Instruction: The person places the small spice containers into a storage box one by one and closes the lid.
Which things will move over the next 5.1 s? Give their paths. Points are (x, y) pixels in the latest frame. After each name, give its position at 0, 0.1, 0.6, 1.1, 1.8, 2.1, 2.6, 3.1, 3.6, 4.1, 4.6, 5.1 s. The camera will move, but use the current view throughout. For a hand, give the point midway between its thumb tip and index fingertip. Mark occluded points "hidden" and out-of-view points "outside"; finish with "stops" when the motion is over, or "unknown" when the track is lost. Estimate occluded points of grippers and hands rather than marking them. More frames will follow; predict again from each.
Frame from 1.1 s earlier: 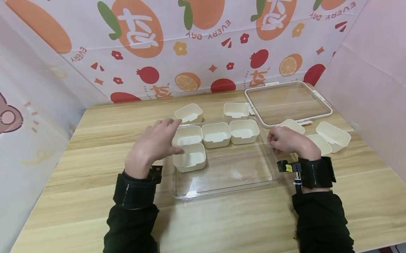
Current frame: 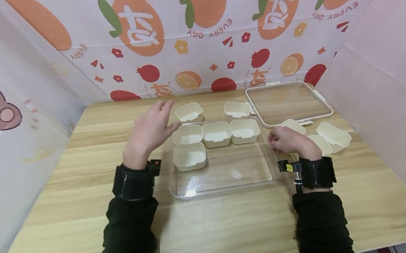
small cream spice container: (189, 112) (189, 112) (189, 112) (192, 112) (191, 112) (191, 113) (192, 113) (192, 113) (197, 93) (210, 102) (216, 113) (217, 125)
left hand: (166, 112) (165, 109) (178, 107) (180, 114) (174, 119) (173, 120) (174, 120) (173, 119) (176, 101) (189, 108) (194, 119) (197, 129)

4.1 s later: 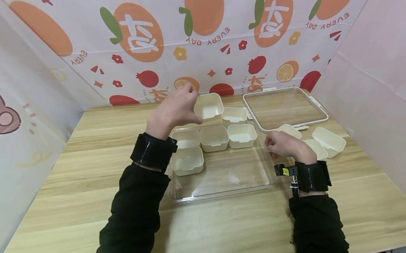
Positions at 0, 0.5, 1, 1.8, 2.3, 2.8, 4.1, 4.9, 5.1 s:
small cream spice container: (208, 107) (214, 117) (215, 129) (218, 143) (223, 158) (221, 157) stops
left hand: (187, 112) (192, 123) (195, 133) (196, 151) (199, 163) (202, 161) (198, 159) (163, 133) (154, 133)

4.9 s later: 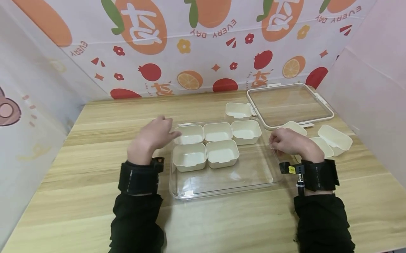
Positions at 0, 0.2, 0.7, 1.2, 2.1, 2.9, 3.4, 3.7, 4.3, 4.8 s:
left hand: (166, 129) (157, 129) (161, 133) (161, 132) (162, 131) (162, 130) (163, 130) (161, 131) stops
right hand: (261, 146) (261, 146) (261, 147) (261, 146) (270, 120) (232, 95) (223, 103) (217, 106) (216, 110) (217, 104)

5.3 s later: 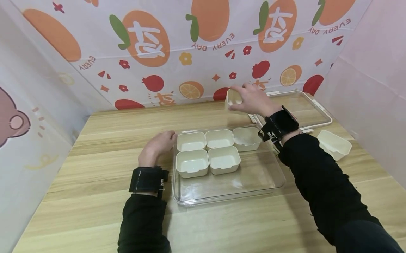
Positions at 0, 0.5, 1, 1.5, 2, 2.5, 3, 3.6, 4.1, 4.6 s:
small cream spice container: (236, 99) (243, 104) (247, 116) (252, 132) (253, 146) (252, 154) stops
right hand: (219, 98) (227, 103) (230, 115) (234, 133) (235, 144) (234, 153) (232, 154) (231, 155) (232, 154) (237, 144)

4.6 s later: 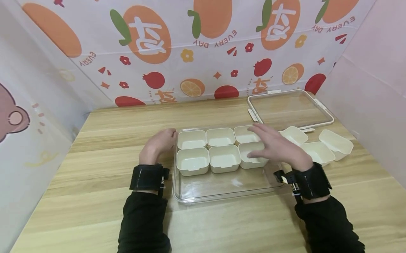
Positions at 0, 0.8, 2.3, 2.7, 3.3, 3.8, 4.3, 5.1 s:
small cream spice container: (294, 135) (294, 135) (290, 140) (291, 139) (292, 134) (290, 131) (285, 127) (268, 130)
right hand: (238, 142) (268, 126) (276, 135) (279, 139) (280, 131) (277, 125) (272, 120) (258, 124)

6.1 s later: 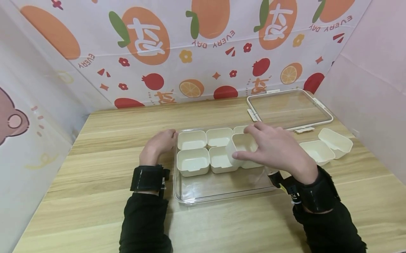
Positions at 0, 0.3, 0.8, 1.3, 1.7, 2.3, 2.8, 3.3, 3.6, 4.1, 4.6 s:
small cream spice container: (244, 149) (235, 155) (222, 164) (210, 174) (206, 178) (197, 182) (192, 186) stops
right hand: (229, 144) (220, 151) (208, 164) (195, 175) (191, 178) (182, 183) (180, 186) (189, 187) (190, 188) (190, 186) (201, 164)

